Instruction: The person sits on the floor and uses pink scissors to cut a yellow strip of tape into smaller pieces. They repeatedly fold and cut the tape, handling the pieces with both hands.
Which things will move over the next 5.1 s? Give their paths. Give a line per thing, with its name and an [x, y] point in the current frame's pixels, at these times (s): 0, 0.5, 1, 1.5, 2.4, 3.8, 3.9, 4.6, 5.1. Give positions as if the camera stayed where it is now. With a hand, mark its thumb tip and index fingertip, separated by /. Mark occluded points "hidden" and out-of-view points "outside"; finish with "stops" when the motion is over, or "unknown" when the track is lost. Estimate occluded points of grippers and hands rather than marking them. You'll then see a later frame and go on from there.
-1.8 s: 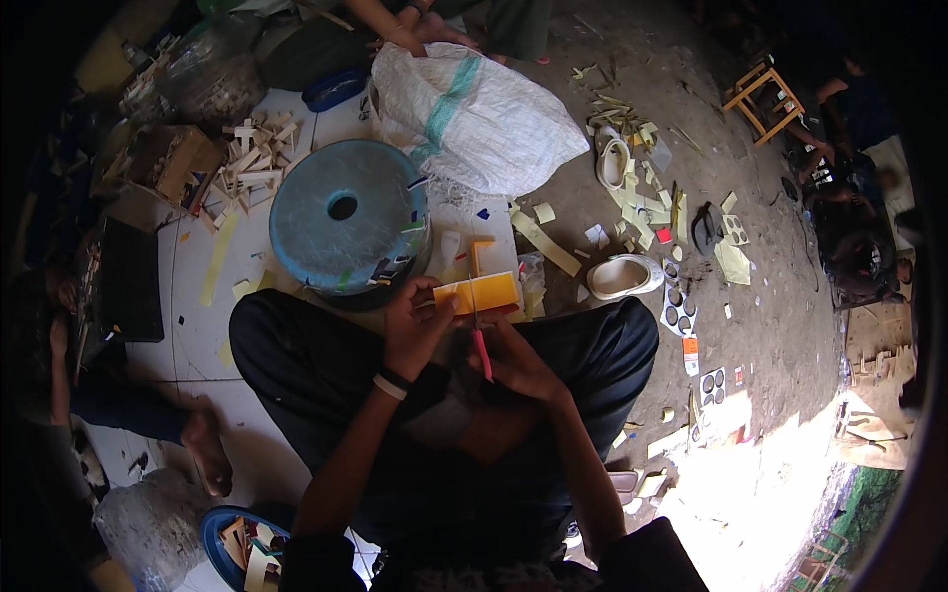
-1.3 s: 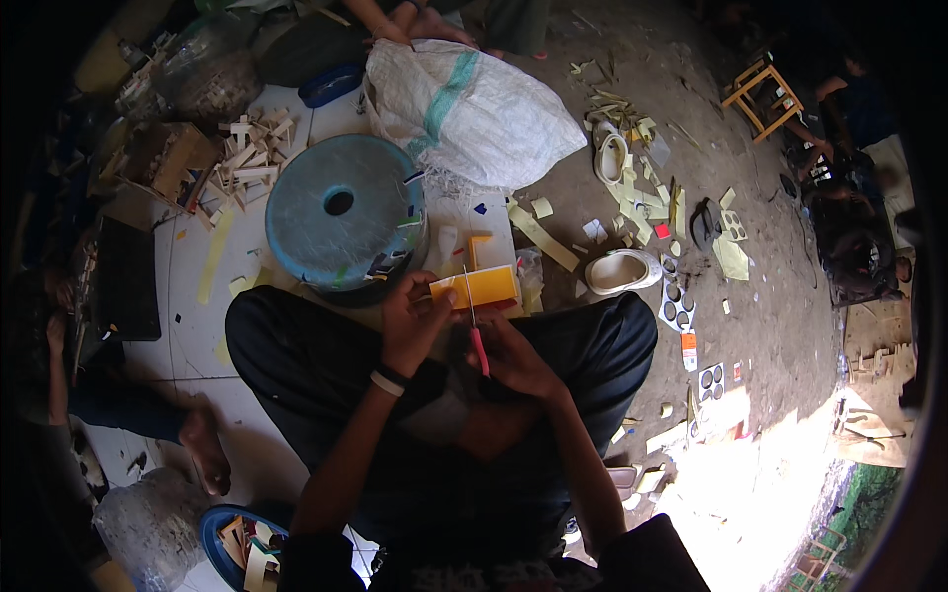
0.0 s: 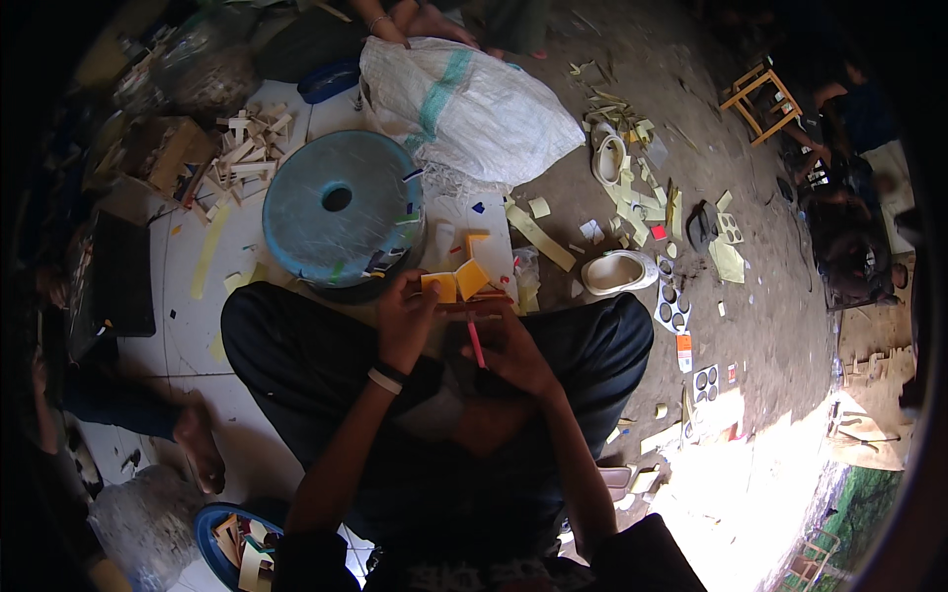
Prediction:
pink-handled scissors: [472, 327] [468, 309] [471, 306] [473, 308] [498, 333] stops
yellow tape piece: [440, 287] [448, 293] [454, 297] [455, 297] [444, 285] [469, 305] [469, 306] [474, 302] [476, 298]
yellow tape offcut with pale backing: [471, 278] [484, 284] [489, 277] [492, 278] [494, 260] stops
left hand: [436, 285]/[429, 276] [444, 290]/[441, 282] [449, 293]/[446, 286] [451, 296]/[446, 290] [429, 279]/[438, 277] [453, 299]/[455, 296] stops
right hand: [468, 351]/[476, 312] [468, 341]/[467, 314] [469, 338]/[470, 314] [470, 339]/[469, 317] [506, 335]/[507, 309] [476, 306]/[476, 301] [474, 309]/[474, 302] [479, 302]/[479, 299] [480, 302]/[484, 288]

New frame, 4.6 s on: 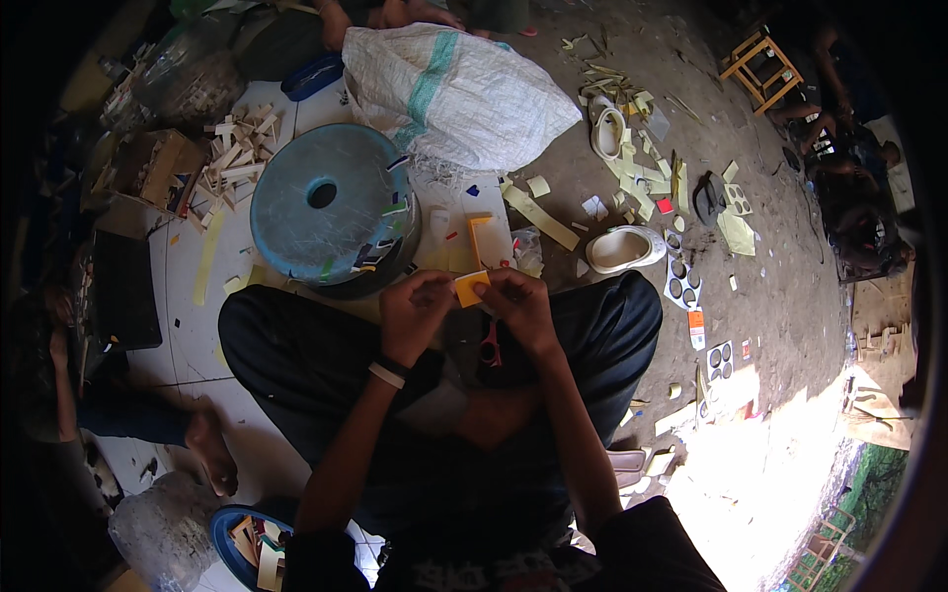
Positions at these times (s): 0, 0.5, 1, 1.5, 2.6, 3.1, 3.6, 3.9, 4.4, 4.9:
yellow tape piece: [472, 289] [474, 285] [462, 284] [527, 250] [487, 262] [476, 281] [495, 263] [498, 258] [481, 295] [473, 303]
yellow U-shaped wooden piece: [472, 244] [472, 244] [472, 244] [472, 244] [457, 230] [450, 273] [457, 270] [452, 278] [446, 320] [445, 324]
left hand: [450, 287]/[448, 281] [450, 287]/[453, 282] [458, 291]/[461, 289] [425, 283]/[419, 275] [452, 281]/[453, 279] [411, 257]/[442, 256] [438, 269]/[444, 269] [428, 267]/[433, 286] [441, 284]/[453, 295] [450, 292]/[456, 289]
right hand: [478, 288]/[478, 285] [479, 288]/[482, 273] [467, 296]/[467, 284] [543, 258]/[538, 260] [508, 274]/[512, 269] [490, 290]/[496, 280] [511, 275]/[512, 274] [516, 270]/[517, 263] [498, 292]/[500, 286] [493, 295]/[492, 293]

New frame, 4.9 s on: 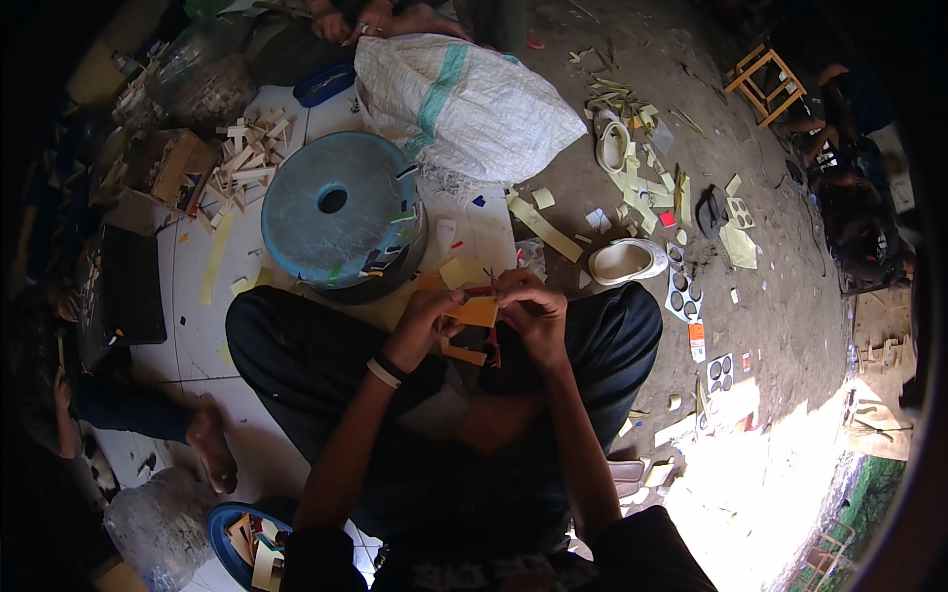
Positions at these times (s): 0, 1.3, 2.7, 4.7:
yellow tape piece: [477, 311] [469, 287] [470, 295] [471, 303]
yellow U-shaped wooden piece: [449, 332] [455, 309] [461, 302] [463, 310]
left hand: [454, 300]/[460, 297] [448, 283]/[454, 298] [456, 296]/[456, 300] [458, 303]/[444, 314]

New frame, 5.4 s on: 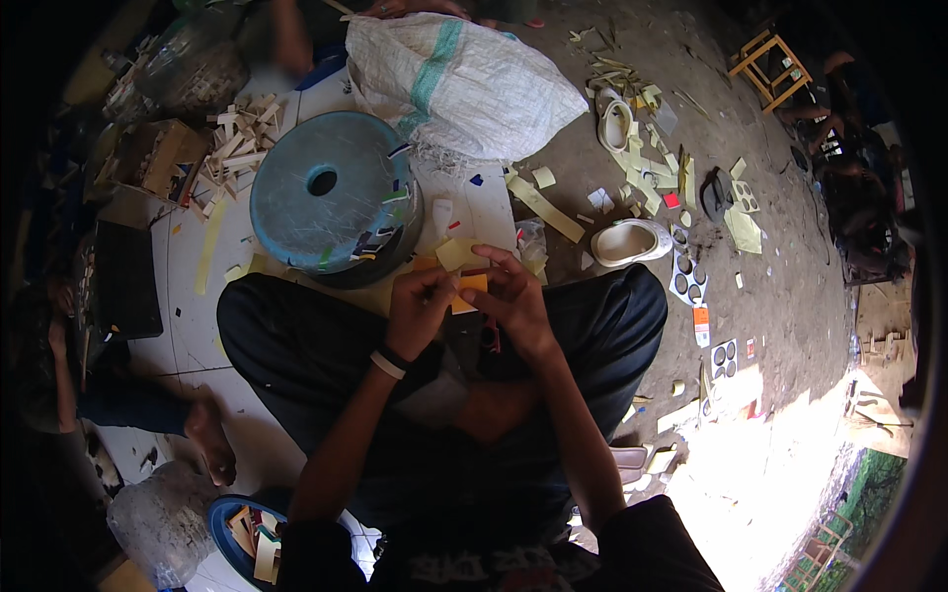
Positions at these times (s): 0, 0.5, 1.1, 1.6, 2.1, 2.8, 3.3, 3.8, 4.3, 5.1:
yellow tape piece: [470, 293] [489, 269] [488, 267] [491, 273] [481, 273] [475, 275] [466, 278] [435, 254] [449, 258] [442, 238]
yellow U-shaped wooden piece: [462, 299] [479, 278] [459, 256] [482, 284] [464, 304] [458, 299] [442, 310] [429, 304] [435, 305] [439, 291]
left hand: [455, 282]/[453, 289] [473, 293]/[469, 296] [480, 307]/[472, 283] [477, 295]/[492, 299] [451, 275]/[460, 302] [471, 285]/[465, 262] [462, 276]/[445, 254] [408, 244]/[433, 252] [420, 252]/[443, 262] [412, 253]/[433, 261]
right hand: [467, 294]/[474, 251] [483, 283]/[499, 242] [489, 278]/[493, 247] [491, 292]/[497, 247] [483, 286]/[502, 253] [487, 289]/[486, 280] [478, 285]/[490, 263] [464, 287]/[466, 275] [444, 325]/[443, 334] [455, 305]/[450, 317]

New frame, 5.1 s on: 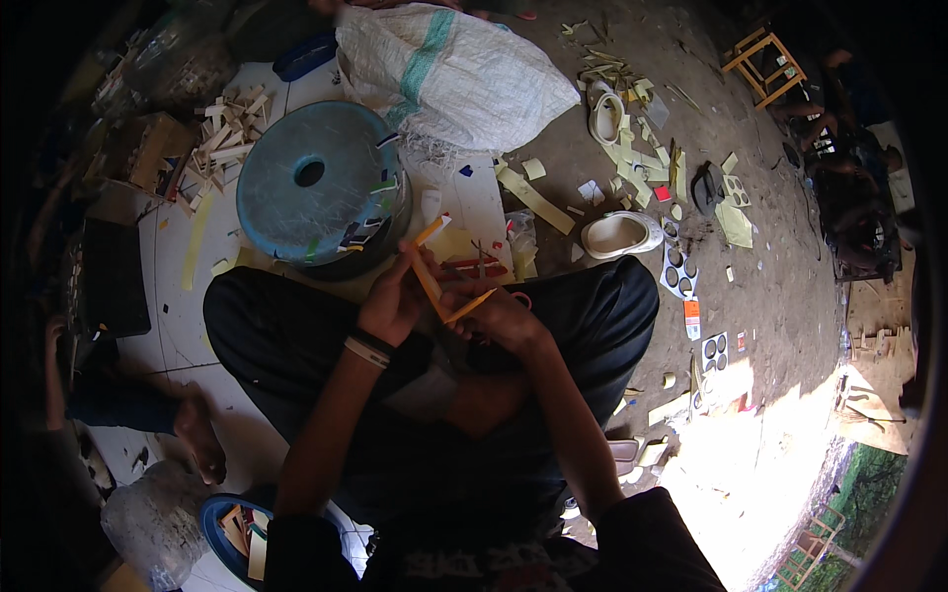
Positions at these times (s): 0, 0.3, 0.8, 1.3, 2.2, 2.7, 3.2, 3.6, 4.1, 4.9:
yellow tape piece: [431, 229] [420, 225] [405, 226] [457, 250] [462, 244] [459, 246] [456, 254] stops
yellow U-shaped wooden piece: [428, 283] [427, 283] [417, 277] [457, 258] [446, 245] [446, 240] [440, 243] [446, 242] [457, 237] [457, 236]
left hand: [401, 244]/[421, 252] [379, 245]/[408, 245] [380, 262]/[395, 253] [462, 284]/[457, 271] [457, 279]/[454, 259] [448, 265]/[447, 257] [447, 267]/[448, 262] [446, 267]/[448, 261] [439, 265]/[440, 258] [447, 269]/[446, 262]
right hand: [444, 297]/[440, 309] [461, 285]/[444, 299] [476, 255]/[444, 268] [471, 272]/[457, 261] [469, 270]/[467, 267] [466, 272]/[468, 267] [461, 280]/[461, 273] [460, 282]/[463, 275] stops

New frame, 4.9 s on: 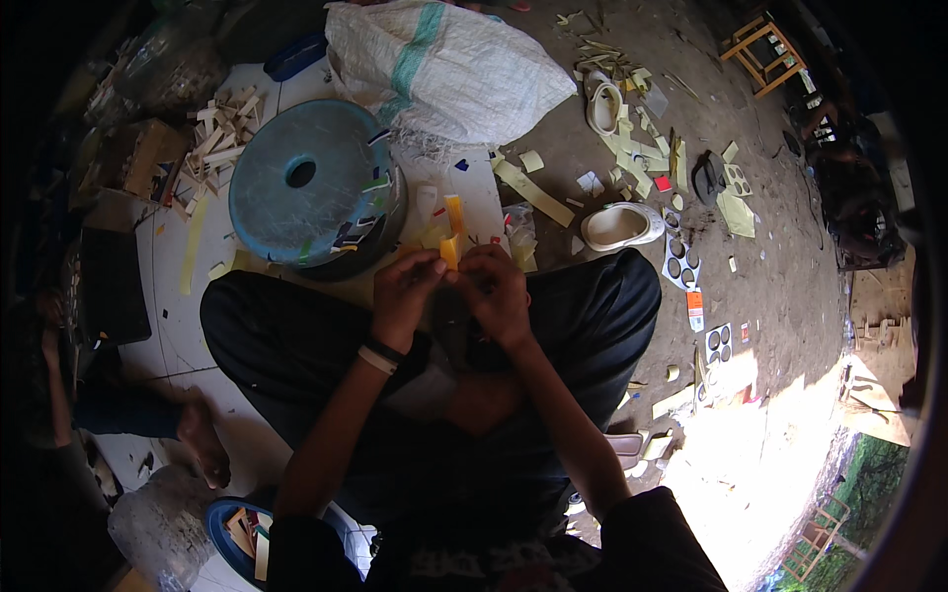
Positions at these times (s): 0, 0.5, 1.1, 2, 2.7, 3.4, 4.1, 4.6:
yellow tape piece: [449, 253] [452, 251] [451, 252] [446, 256] [449, 255] [451, 255] [439, 262] [435, 266]
yellow U-shaped wooden piece: [453, 232] [457, 235] [453, 232] [457, 236] [447, 234] [449, 232] [428, 237] [441, 246]
left hand: [443, 266]/[443, 258] [443, 266]/[441, 259] [443, 264]/[441, 260] [441, 265]/[441, 260] [449, 265]/[451, 246] [450, 268]/[450, 258] [434, 261]/[434, 257] [424, 252]/[425, 250]

